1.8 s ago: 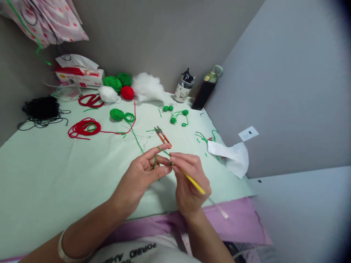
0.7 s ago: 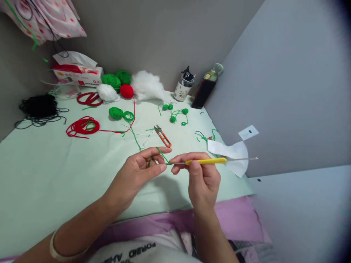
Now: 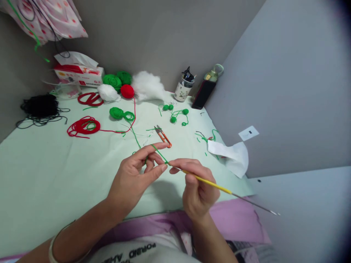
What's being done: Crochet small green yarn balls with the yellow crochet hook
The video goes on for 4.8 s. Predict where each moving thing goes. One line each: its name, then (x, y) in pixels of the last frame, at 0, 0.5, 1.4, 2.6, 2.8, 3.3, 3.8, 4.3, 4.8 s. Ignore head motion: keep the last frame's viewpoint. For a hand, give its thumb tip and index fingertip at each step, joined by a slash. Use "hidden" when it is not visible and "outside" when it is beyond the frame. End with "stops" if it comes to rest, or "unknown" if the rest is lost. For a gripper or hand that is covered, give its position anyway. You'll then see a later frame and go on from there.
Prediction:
yellow crochet hook: (210, 183) (205, 170) (208, 174) (207, 165) (205, 170) (189, 195) (201, 161) (206, 164) (205, 168)
left hand: (168, 162)/(167, 145) (168, 159)/(168, 145) (170, 162)/(168, 146) (170, 162)/(170, 150) (172, 165)/(174, 152) (171, 158)/(171, 147) (169, 159)/(169, 147) (166, 156)/(167, 146) (173, 162)/(173, 149)
right hand: (184, 175)/(178, 167) (191, 165)/(182, 162) (189, 166)/(180, 164) (193, 162)/(184, 163) (185, 162)/(178, 161) (173, 171)/(167, 164) (189, 158)/(181, 159) (192, 159)/(183, 158) (184, 161)/(178, 158)

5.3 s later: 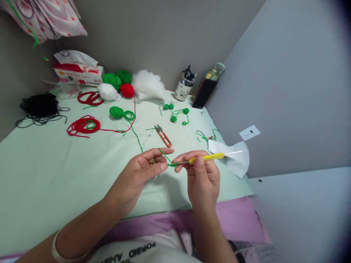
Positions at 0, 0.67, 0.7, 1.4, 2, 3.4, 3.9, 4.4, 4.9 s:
yellow crochet hook: (207, 158) (179, 198) (182, 198) (193, 190) (198, 178) (207, 159) (201, 194) (204, 167) (179, 198)
small green crochet piece with working yarn: (173, 165) (170, 162) (170, 162) (169, 159) (172, 163) (172, 166) (171, 164) stops
left hand: (170, 161)/(173, 151) (171, 159)/(171, 145) (171, 159)/(171, 146) (171, 159)/(171, 147) (173, 163)/(170, 143) (168, 161)/(171, 152) (172, 162)/(171, 148) (173, 163)/(176, 152) (172, 161)/(172, 148)
right hand: (198, 156)/(184, 160) (169, 175)/(161, 170) (172, 174)/(164, 168) (175, 169)/(167, 163) (179, 166)/(172, 161) (195, 158)/(184, 160) (177, 176)/(169, 168) (189, 162)/(179, 161) (172, 173)/(163, 167)

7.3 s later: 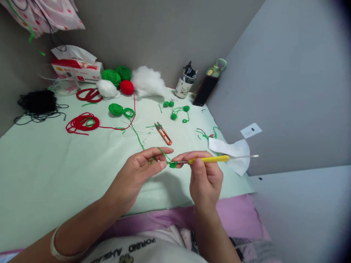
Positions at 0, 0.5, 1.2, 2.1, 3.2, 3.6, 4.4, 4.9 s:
yellow crochet hook: (209, 159) (180, 196) (206, 174) (193, 185) (204, 156) (207, 159) (205, 164) (188, 196)
small green crochet piece with working yarn: (173, 164) (171, 161) (171, 161) (170, 161) (174, 163) (171, 165) (173, 159) (168, 159)
left hand: (168, 160)/(172, 151) (171, 158)/(173, 148) (169, 157)/(172, 151) (175, 162)/(170, 142) (169, 159)/(171, 150) (168, 157)/(171, 149) (172, 159)/(174, 150) (172, 159)/(172, 147)
right hand: (195, 158)/(184, 159) (172, 170)/(163, 166) (184, 164)/(174, 162) (176, 166)/(168, 160) (196, 153)/(185, 156) (195, 158)/(183, 158) (193, 160)/(182, 160) (174, 169)/(165, 163)

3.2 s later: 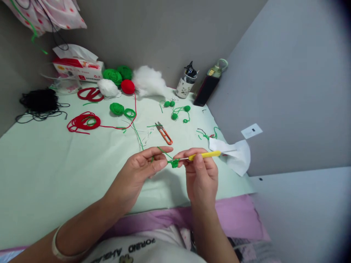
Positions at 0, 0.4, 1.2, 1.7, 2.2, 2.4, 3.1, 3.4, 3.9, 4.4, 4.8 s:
yellow crochet hook: (205, 156) (207, 159) (206, 164) (189, 196) (208, 160) (196, 182) (196, 158) (196, 161) (200, 171) (200, 163) (199, 154)
small green crochet piece with working yarn: (174, 163) (172, 165) (173, 159) (168, 159) (169, 164) (173, 165) (172, 166) (169, 165) (171, 165) (169, 167) (168, 168)
left hand: (170, 159)/(172, 149) (169, 157)/(172, 149) (172, 159)/(174, 150) (173, 159)/(172, 147) (170, 158)/(171, 147) (174, 161)/(170, 141) (171, 162)/(169, 142) (169, 159)/(171, 146) (173, 161)/(171, 142) (172, 164)/(173, 142) (171, 166)/(174, 147)
right hand: (196, 153)/(186, 156) (196, 158)/(184, 158) (193, 160)/(182, 159) (174, 168)/(166, 162) (196, 158)/(186, 159) (176, 166)/(170, 160) (186, 155)/(179, 157) (181, 160)/(178, 158) (177, 165)/(177, 162) (186, 160)/(180, 159) (192, 152)/(184, 157)

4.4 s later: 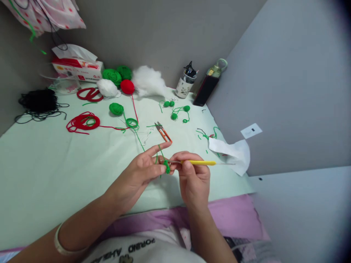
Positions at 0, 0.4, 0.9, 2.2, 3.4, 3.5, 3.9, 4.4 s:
yellow crochet hook: (199, 163) (198, 154) (199, 173) (206, 163) (208, 164) (207, 164) (211, 170) (206, 188)
left hand: (171, 164)/(172, 142) (169, 166)/(173, 147) (170, 158)/(172, 147) (167, 159)/(168, 153) (167, 159)/(168, 155) (167, 160)/(168, 155) (167, 158)/(167, 155) (170, 161)/(167, 151)
right hand: (185, 160)/(178, 159) (190, 152)/(183, 157) (178, 161)/(175, 159) (193, 160)/(183, 161) (194, 162)/(184, 162) (193, 162)/(183, 163) (189, 165)/(181, 164) (180, 174)/(173, 168)

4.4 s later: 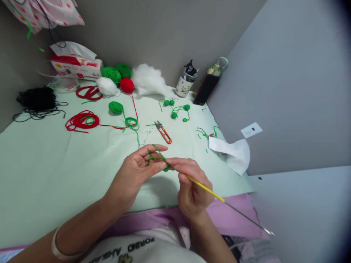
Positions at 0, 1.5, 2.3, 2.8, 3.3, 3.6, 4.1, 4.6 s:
yellow crochet hook: (205, 188) (210, 176) (209, 173) (210, 172) (208, 177) (206, 183) (207, 180) (207, 181)
right hand: (179, 174)/(173, 168) (187, 168)/(179, 166) (187, 167)/(179, 164) (188, 166)/(180, 166) (184, 169)/(177, 168) stops

